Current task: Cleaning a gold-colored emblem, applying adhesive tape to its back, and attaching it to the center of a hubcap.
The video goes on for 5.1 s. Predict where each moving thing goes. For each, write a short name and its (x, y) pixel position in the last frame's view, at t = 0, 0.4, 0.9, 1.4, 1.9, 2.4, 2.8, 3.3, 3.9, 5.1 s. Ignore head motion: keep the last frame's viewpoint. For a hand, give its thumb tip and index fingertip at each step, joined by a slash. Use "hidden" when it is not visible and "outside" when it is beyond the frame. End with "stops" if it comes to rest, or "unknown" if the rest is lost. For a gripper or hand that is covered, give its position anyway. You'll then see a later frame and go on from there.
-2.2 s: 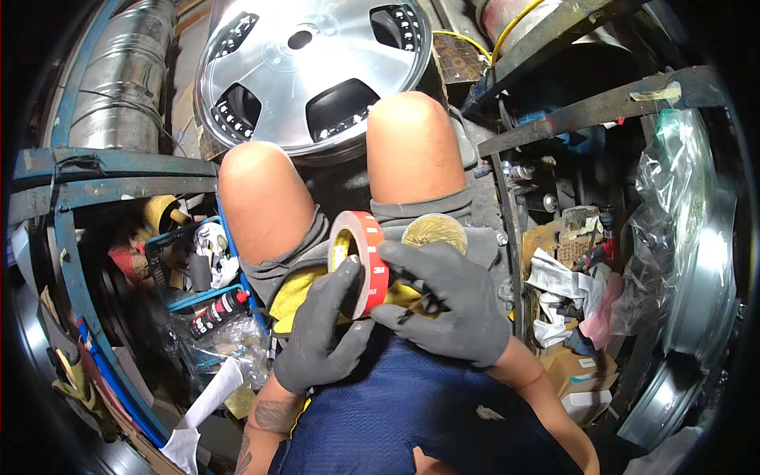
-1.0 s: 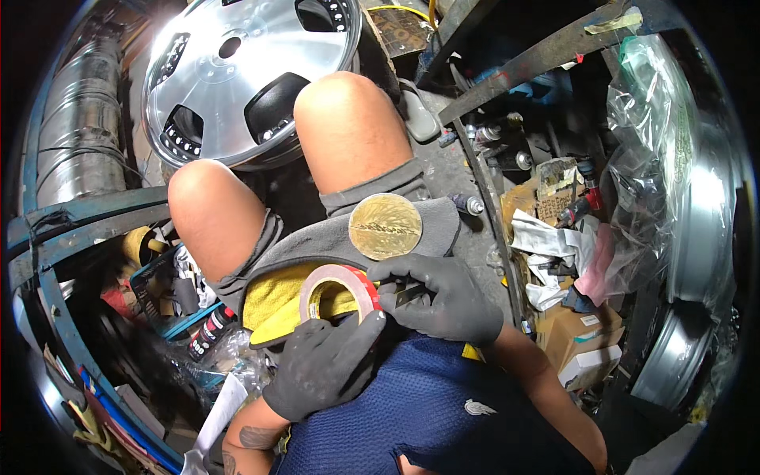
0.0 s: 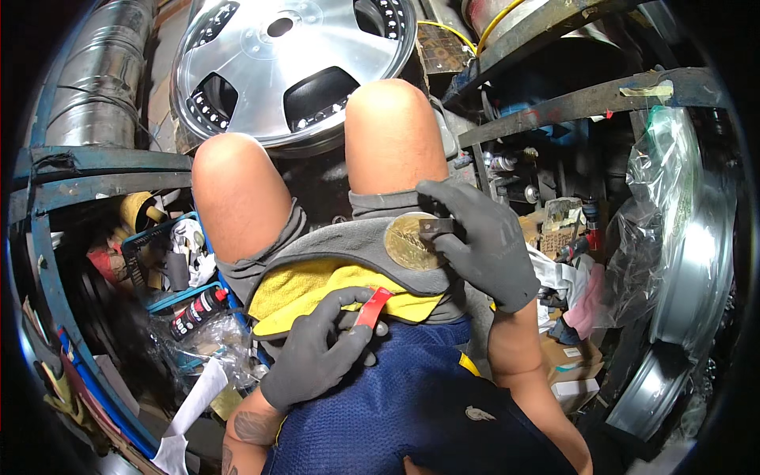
red adhesive tape roll: (360, 325) (374, 325) (391, 333) (398, 331) (403, 328) (403, 325) (408, 323) (404, 324) (407, 325) (374, 316)
round gold emblem: (417, 241) (417, 242) (414, 243) (414, 243) (414, 243) (413, 242) (413, 241) (408, 241) (404, 244) (397, 229)
dark utility blade: (436, 226) (461, 265) (462, 298) (468, 264) (456, 262) (458, 252) (465, 240) (459, 237) (450, 242) (445, 242)
left hand: (366, 332)/(368, 301) (379, 328)/(385, 301) (403, 332)/(401, 292) (420, 313)/(412, 287) (421, 322)/(416, 284) (420, 308)/(414, 275) (417, 307)/(410, 276) (408, 300)/(407, 272) (418, 319)/(399, 276) (405, 290)/(396, 261)
right hand: (438, 232)/(430, 187) (437, 263)/(447, 243) (430, 308)/(431, 291) (448, 259)/(449, 246) (444, 258)/(447, 240) (447, 253)/(449, 236) (446, 236)/(454, 226) (435, 238)/(441, 228) (427, 247)/(436, 231) (409, 255)/(441, 196)

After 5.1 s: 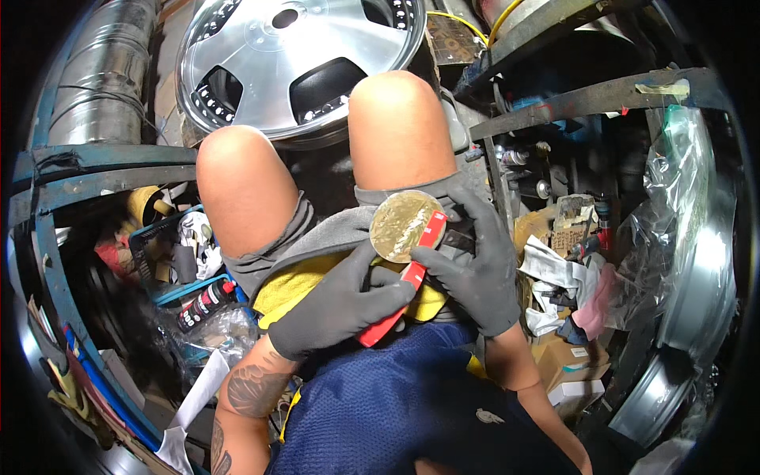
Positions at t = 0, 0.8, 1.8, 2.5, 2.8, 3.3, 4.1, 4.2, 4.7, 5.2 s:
red adhesive tape roll: (382, 313) (373, 313) (364, 279) (362, 292) (366, 296) (368, 295) (364, 291) (361, 289) (367, 295) (362, 297)
round gold emblem: (407, 226) (405, 228) (405, 195) (398, 198) (397, 195) (406, 196) (409, 249) (405, 242) (417, 203) (412, 204)
dark utility blade: (457, 240) (437, 242) (446, 190) (446, 226) (422, 246) (417, 238) (458, 269) (469, 274) hidden hidden
left hand: (414, 289)/(406, 257) (400, 290)/(395, 263) (391, 276)/(383, 234) (394, 256)/(398, 252) (390, 248)/(400, 258) (398, 246)/(403, 256) (399, 248)/(411, 251) (396, 245)/(411, 254) (412, 259)/(399, 271) (401, 258)/(389, 264)
right hand: (419, 252)/(453, 192) (402, 256)/(451, 189) (412, 217)/(447, 158) (457, 245)/(459, 216) (441, 253)/(434, 237) (445, 258)/(427, 238) (473, 277)/(474, 267) (469, 279)/(476, 260) (436, 201)/(440, 206) (435, 197)/(438, 211)

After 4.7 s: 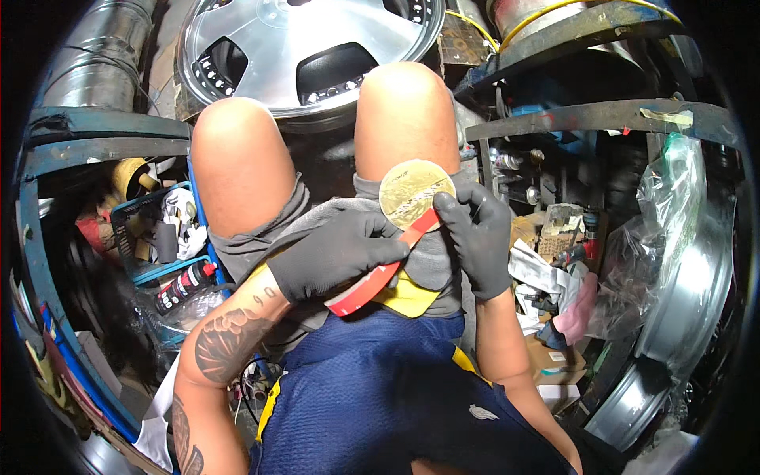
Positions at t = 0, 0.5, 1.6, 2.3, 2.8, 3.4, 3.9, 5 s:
red adhesive tape roll: (360, 286) (354, 287) (350, 279) (348, 280) (347, 276) (342, 306) (361, 304) (378, 304)
round gold emblem: (417, 196) (412, 197) (417, 194) (419, 198) (414, 198) (410, 201) (415, 214) (396, 208)
dark utility blade: hidden hidden (422, 234) (422, 243) (454, 207) (450, 209) (424, 172) (444, 227)
left hand: (409, 252)/(393, 263) (397, 251)/(382, 255) (408, 244)/(386, 240) (398, 246)/(390, 242) (403, 235)/(384, 255) (367, 291)/(366, 273) (387, 286)/(384, 274) (410, 262)/(406, 276)
right hand: (437, 196)/(439, 201) (436, 192)/(437, 206) (440, 251)/(440, 235) (438, 264)/(438, 248) (428, 213)/(454, 198) (424, 214)/(449, 195) (425, 176)/(424, 158) (431, 233)/(437, 217)

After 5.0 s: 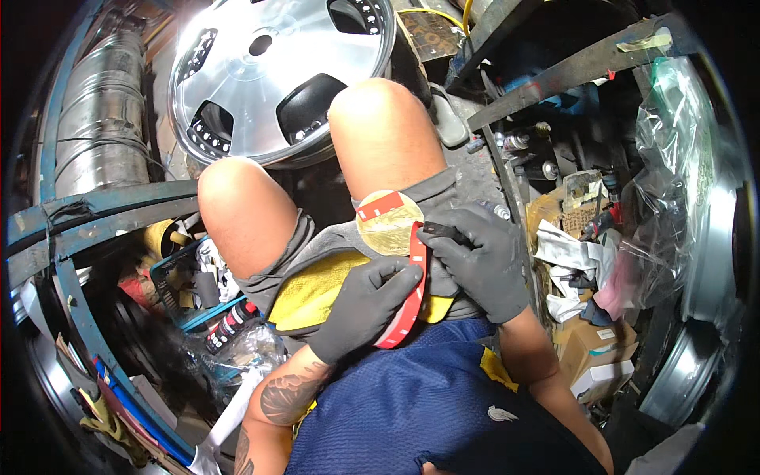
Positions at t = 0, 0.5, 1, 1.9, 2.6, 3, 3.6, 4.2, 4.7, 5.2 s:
red adhesive tape roll: (394, 316) (418, 311) (423, 307) (425, 301) (424, 306) (417, 313) (398, 314) (383, 307) (379, 302) (376, 301)
round gold emblem: (391, 222) (385, 223) (389, 222) (392, 219) (393, 218) (408, 214) (409, 213) (404, 208) (408, 208) (416, 214)
dark utility blade: (442, 230) (425, 207) (435, 188) (423, 172) (437, 209) (442, 211) (450, 214) (429, 249) (426, 246) (436, 248)
left hand: (417, 271)/(419, 284) (429, 254)/(440, 279) (438, 251)/(446, 275) (443, 236)/(447, 269) (445, 246)/(447, 277) (435, 274)/(438, 266) (422, 272)/(432, 274) (409, 244)/(420, 272) (413, 261)/(421, 268) (411, 241)/(427, 263)
right hand: (430, 238)/(432, 222) (426, 216)/(420, 197) (431, 210)/(437, 192) (425, 199)/(439, 173) (419, 218)/(429, 200) (441, 201)/(447, 219) (424, 240)/(436, 205) (441, 263)/(434, 245) (448, 265)/(429, 239) (456, 271)/(450, 254)

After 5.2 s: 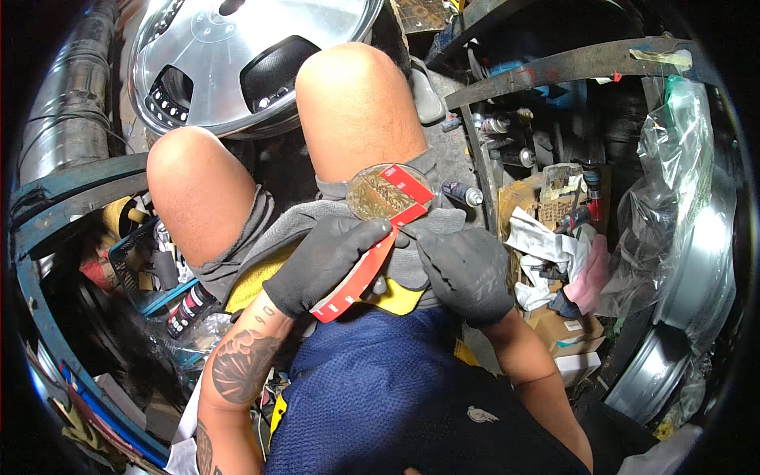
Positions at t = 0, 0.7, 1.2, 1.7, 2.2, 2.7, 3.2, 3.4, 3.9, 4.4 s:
red adhesive tape roll: (342, 290) (346, 290) (345, 301) (348, 306) (354, 315) (369, 318) (381, 336) (387, 325) (403, 320) (403, 316)
round gold emblem: (389, 196) (380, 205) (439, 154) (402, 216) (385, 222) (381, 211) (377, 217) stops
dark utility blade: (407, 233) (439, 201) (386, 189) (333, 178) (441, 200) (438, 250) (449, 226) (447, 218) (433, 212) (434, 210)
left hand: (382, 225)/(397, 249) (390, 233)/(398, 243) (377, 251)/(385, 266) (381, 272)/(387, 274) (380, 298)/(392, 280) (390, 302)/(400, 270) (407, 295)/(412, 285) (409, 276)/(422, 287) (418, 262)/(425, 293) (417, 256)/(418, 288)
right hand: (428, 258)/(423, 240) (399, 218)/(402, 205) (453, 164)/(446, 158) (358, 200)/(369, 167) (414, 205)/(414, 201) (414, 254)/(419, 222) (415, 226)/(419, 208) (420, 214)/(426, 197) (440, 221)/(423, 192) (424, 211)/(421, 191)

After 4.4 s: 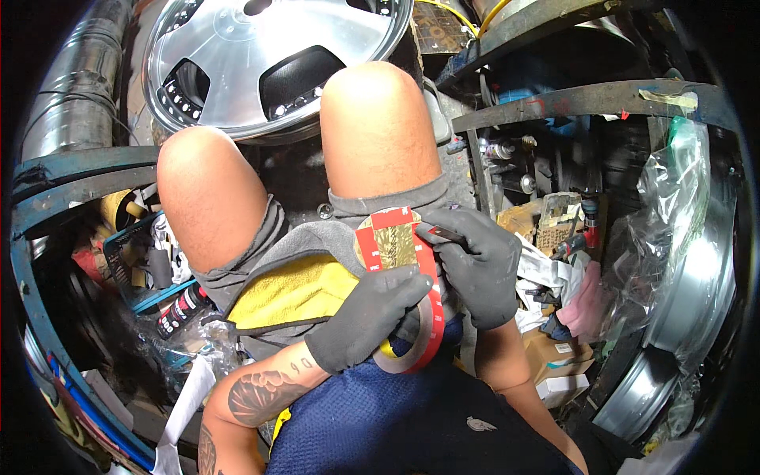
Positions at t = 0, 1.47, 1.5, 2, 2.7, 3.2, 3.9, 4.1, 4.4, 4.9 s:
red adhesive tape roll: (407, 335) (394, 331) (393, 331) (399, 333) (369, 326) (363, 332) (358, 324) stops
round gold emblem: (391, 241) (385, 240) (385, 238) (391, 223) (378, 226) (371, 226) (357, 227) stops
dark utility blade: (444, 234) (439, 237) (439, 235) (438, 230) (436, 222) (437, 211) (418, 211) (409, 227) (396, 262) (390, 261)
left hand: (425, 277)/(423, 308) (410, 270)/(426, 294) (412, 273)/(427, 295) (421, 281)/(431, 292) (404, 264)/(408, 248) (393, 269)/(392, 261) (380, 265)/(379, 246) stops
right hand: (434, 234)/(433, 214) (409, 246)/(428, 229) (408, 245)/(427, 230) (427, 214)/(428, 227) (402, 250)/(418, 216) (408, 219)/(417, 214) (394, 231)/(412, 203) (413, 244)/(412, 223) (420, 270)/(403, 247) (423, 271)/(404, 248)

